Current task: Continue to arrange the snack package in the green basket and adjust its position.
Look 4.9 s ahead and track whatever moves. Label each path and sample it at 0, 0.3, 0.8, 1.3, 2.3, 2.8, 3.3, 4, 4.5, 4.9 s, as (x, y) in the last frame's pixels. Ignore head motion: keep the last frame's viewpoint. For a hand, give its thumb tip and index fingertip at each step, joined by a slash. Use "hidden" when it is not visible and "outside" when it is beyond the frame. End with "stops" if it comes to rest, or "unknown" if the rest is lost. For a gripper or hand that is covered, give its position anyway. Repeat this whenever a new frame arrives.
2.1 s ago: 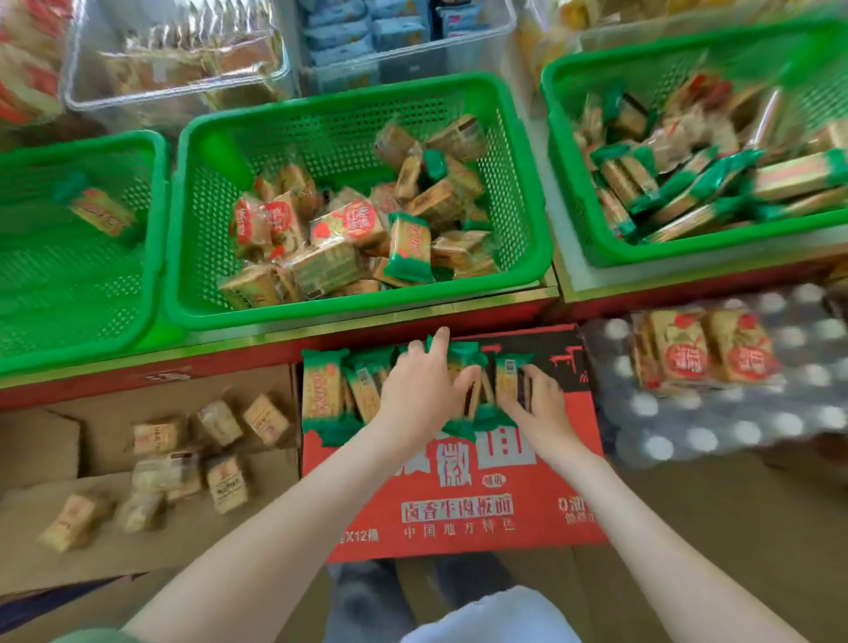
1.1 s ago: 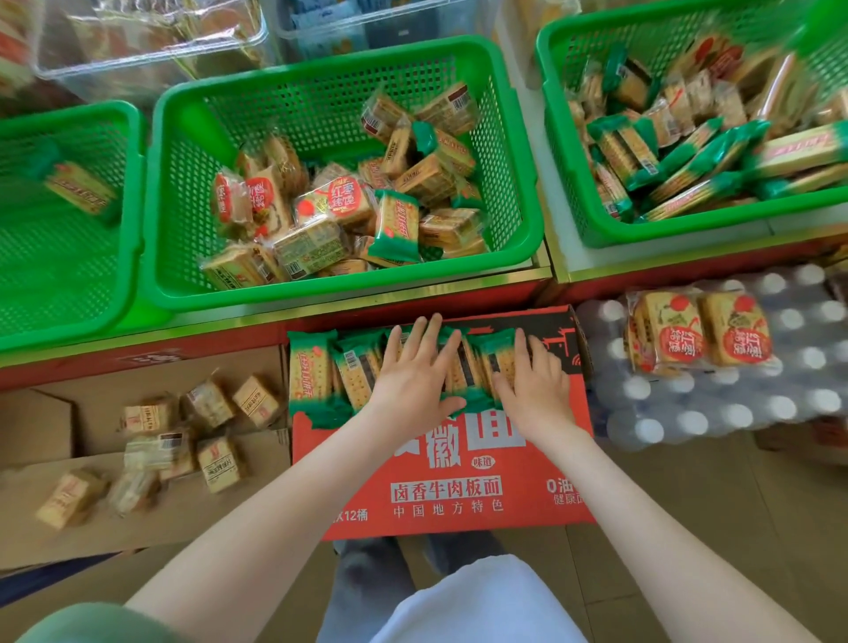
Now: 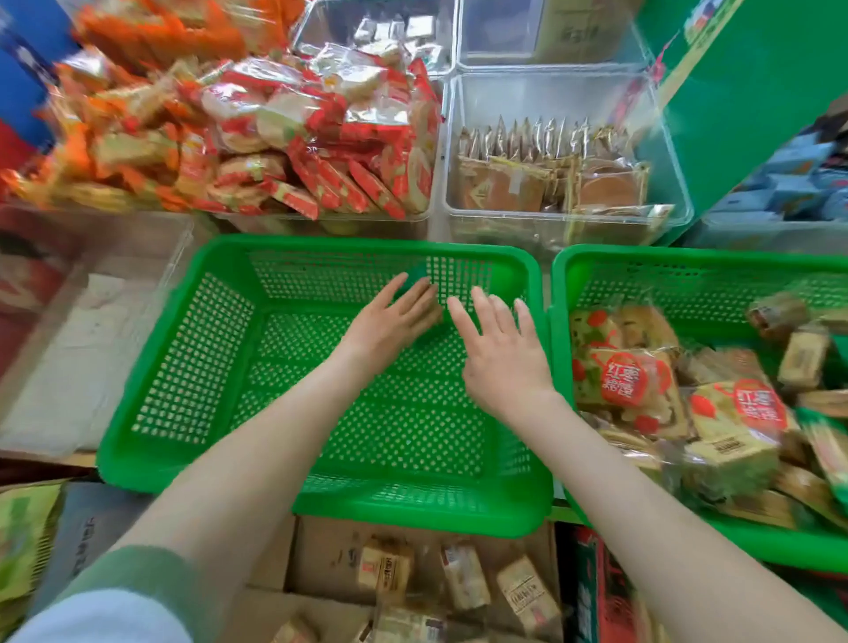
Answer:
green-ended cracker pack: (421, 294) (426, 318) (691, 410) outside outside stops
clear-wrapped biscuit pack: (729, 461) (729, 461) (729, 461) (729, 461) (729, 461) (738, 450) (828, 472) outside (497, 611) (444, 587)
left hand: (396, 330)/(412, 316) (398, 317)/(408, 300) (606, 471)/(629, 413) outside (801, 548)/(820, 505) (751, 495)/(780, 429) (830, 520)/(843, 407) outside outside/(368, 633) (369, 640)/(382, 577)
right hand: (467, 349)/(453, 284) (452, 363)/(449, 299) (688, 452)/(728, 396) outside outside (814, 468)/(804, 412) (844, 512)/outside outside (495, 640)/(514, 566) (441, 610)/(453, 550)

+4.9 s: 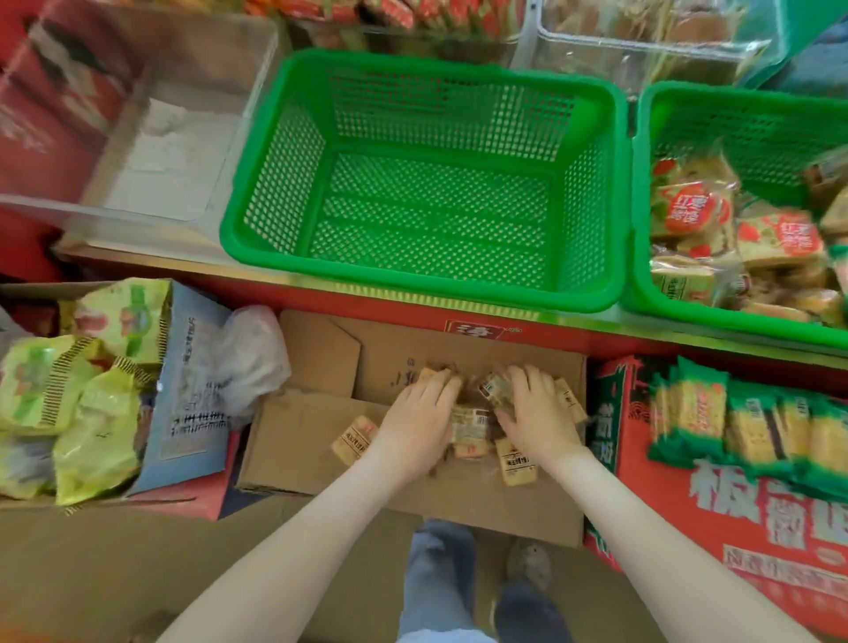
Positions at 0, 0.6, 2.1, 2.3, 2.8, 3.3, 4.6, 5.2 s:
red-label toast pack: (780, 236) (780, 236) outside outside outside outside outside outside
red-label toast pack: hidden hidden (766, 248) (832, 282) outside outside outside outside
green-ended cracker pack: outside outside outside outside outside outside outside (804, 264)
left hand: (446, 410)/(455, 370) (698, 252)/(699, 232) (733, 300)/(757, 209) (803, 328)/outside outside outside (756, 306)/(785, 283) (746, 248)/(793, 224)
right hand: (498, 402)/(509, 362) (768, 256)/(771, 248) (823, 290)/outside outside outside outside outside (841, 294)/(810, 236)

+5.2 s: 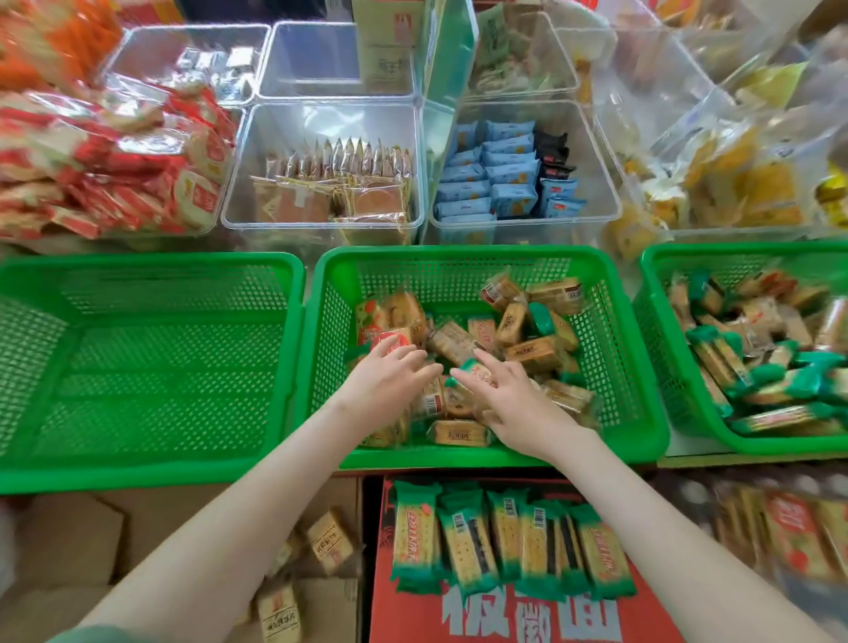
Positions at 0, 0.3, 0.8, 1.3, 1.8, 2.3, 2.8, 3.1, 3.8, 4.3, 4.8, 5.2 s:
green-ended cracker pack: (474, 379) (515, 395) (536, 521) (540, 543) (540, 543) (540, 543) (540, 543) hidden hidden hidden hidden hidden
green-ended cracker pack: (553, 325) (553, 325) (553, 325) (553, 325) (544, 322) (532, 321) (534, 471) (539, 544) stops
red-label toast pack: (392, 343) (392, 343) (392, 343) (392, 343) (392, 343) (392, 343) (392, 343) (392, 343) (392, 343) (392, 343) (392, 343) (394, 364)
left hand: (407, 381)/(443, 353) (468, 440)/(455, 430) (456, 557)/(467, 488) (500, 475)/(508, 443) (462, 347)/(479, 306) (492, 358)/(496, 310) (451, 517)/(450, 461) (455, 609)/(454, 541) (475, 555)/(487, 508) (434, 404)/(437, 388) (371, 360)/(432, 351) (354, 356)/(390, 332)
right hand: (490, 407)/(452, 364) (523, 431)/(499, 389) (540, 587)/(528, 526) (553, 474)/(548, 427) (576, 354)/(561, 302) (535, 340)/(540, 295) (521, 497)/(542, 436) (533, 578)/(557, 513) (520, 538)/(544, 487) (545, 393)/(519, 350) (538, 370)/(504, 330) (473, 385)/(471, 348)

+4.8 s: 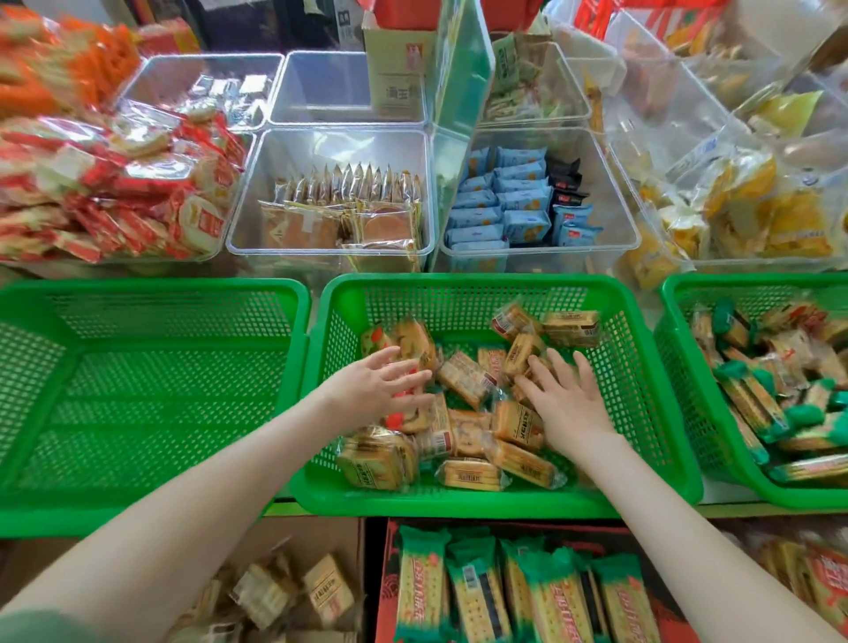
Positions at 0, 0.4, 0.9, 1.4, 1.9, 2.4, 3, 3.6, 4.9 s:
red-label toast pack: (401, 408) (401, 399) (421, 431) (416, 570) (701, 614) outside outside hidden hidden
clear-wrapped biscuit pack: (519, 424) (519, 424) (519, 424) (519, 424) (519, 424) (519, 424) (519, 424) (525, 424) outside
clear-wrapped biscuit pack: (525, 464) (525, 464) (525, 464) (525, 464) (525, 464) (525, 464) (525, 464) (525, 464) outside
left hand: (376, 394)/(440, 385) (358, 388)/(397, 364) (406, 475)/(383, 406) (423, 629)/(363, 555) outside/(661, 576) outside outside (474, 453)/(515, 426) outside
right hand: (553, 407)/(517, 363) (484, 422)/(482, 381) (520, 441)/(512, 407) (501, 538)/(485, 457) outside/(690, 553) outside outside (569, 454)/(561, 401) outside

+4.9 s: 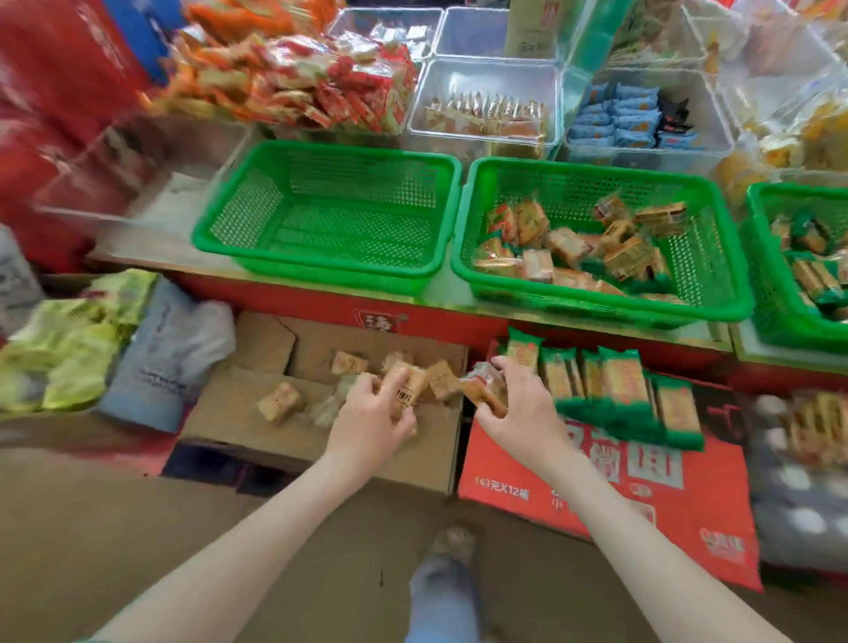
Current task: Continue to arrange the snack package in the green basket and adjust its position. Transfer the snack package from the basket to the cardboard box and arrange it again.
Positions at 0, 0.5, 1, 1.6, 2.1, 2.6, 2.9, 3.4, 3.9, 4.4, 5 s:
clear-wrapped biscuit pack: (404, 386) (308, 388) stops
clear-wrapped biscuit pack: (485, 387) (427, 410) (428, 417) (429, 425) stops
clear-wrapped biscuit pack: hidden hidden hidden hidden hidden hidden hidden hidden (531, 239) (377, 246) (258, 362)
clear-wrapped biscuit pack: hidden hidden hidden hidden hidden hidden hidden hidden (580, 265) (430, 267) (315, 348)
left hand: (409, 418)/(404, 378) (311, 399)/(305, 368) (333, 385)/(324, 358) (477, 292)/(493, 277) (533, 273)/(539, 271) (488, 263)/(542, 260) (494, 259)/(545, 256) (498, 250)/(547, 251) (514, 253)/(526, 244) (381, 268)/(385, 235) (262, 386)/(265, 354)
right hand: (478, 404)/(492, 359) (410, 419)/(442, 398) (393, 396)/(418, 373) (532, 317)/(548, 289) (603, 301)/(587, 276) (604, 286)/(559, 255) (601, 282)/(558, 249) (599, 282)/(569, 239) (600, 275)/(576, 239) (434, 284)/(424, 236) (316, 354)/(308, 320)

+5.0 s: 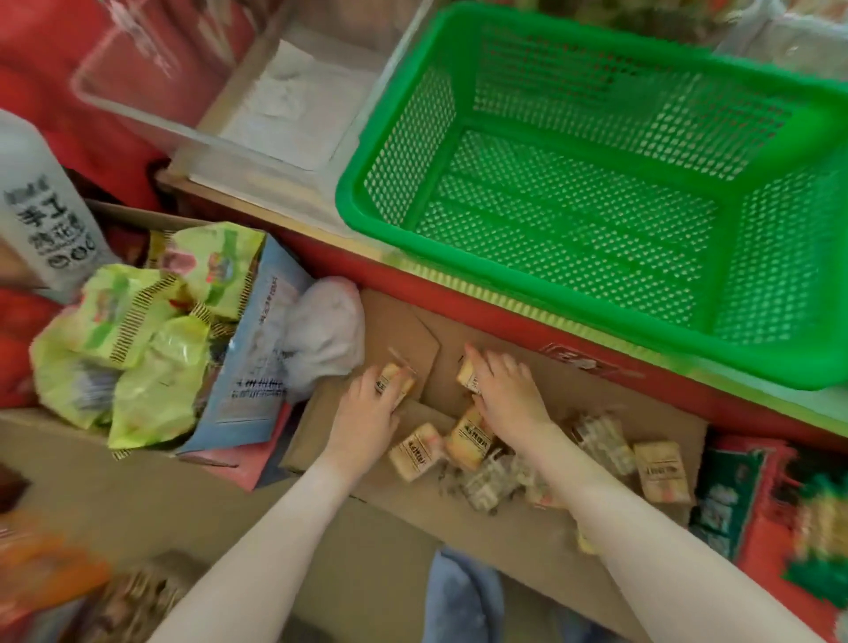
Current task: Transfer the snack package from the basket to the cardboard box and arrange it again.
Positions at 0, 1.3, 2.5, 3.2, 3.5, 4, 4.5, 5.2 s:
raisin toast pack: hidden outside outside (706, 410) (726, 459) outside outside outside
clear-wrapped biscuit pack: hidden outside outside (668, 458) (650, 457) (650, 457) hidden hidden
left hand: (394, 416)/(401, 369) outside outside (648, 426)/(625, 331) (654, 467)/(655, 375) outside outside outside
right hand: (476, 387)/(472, 333) outside outside (655, 459)/(708, 440) (662, 471)/(734, 417) outside outside outside

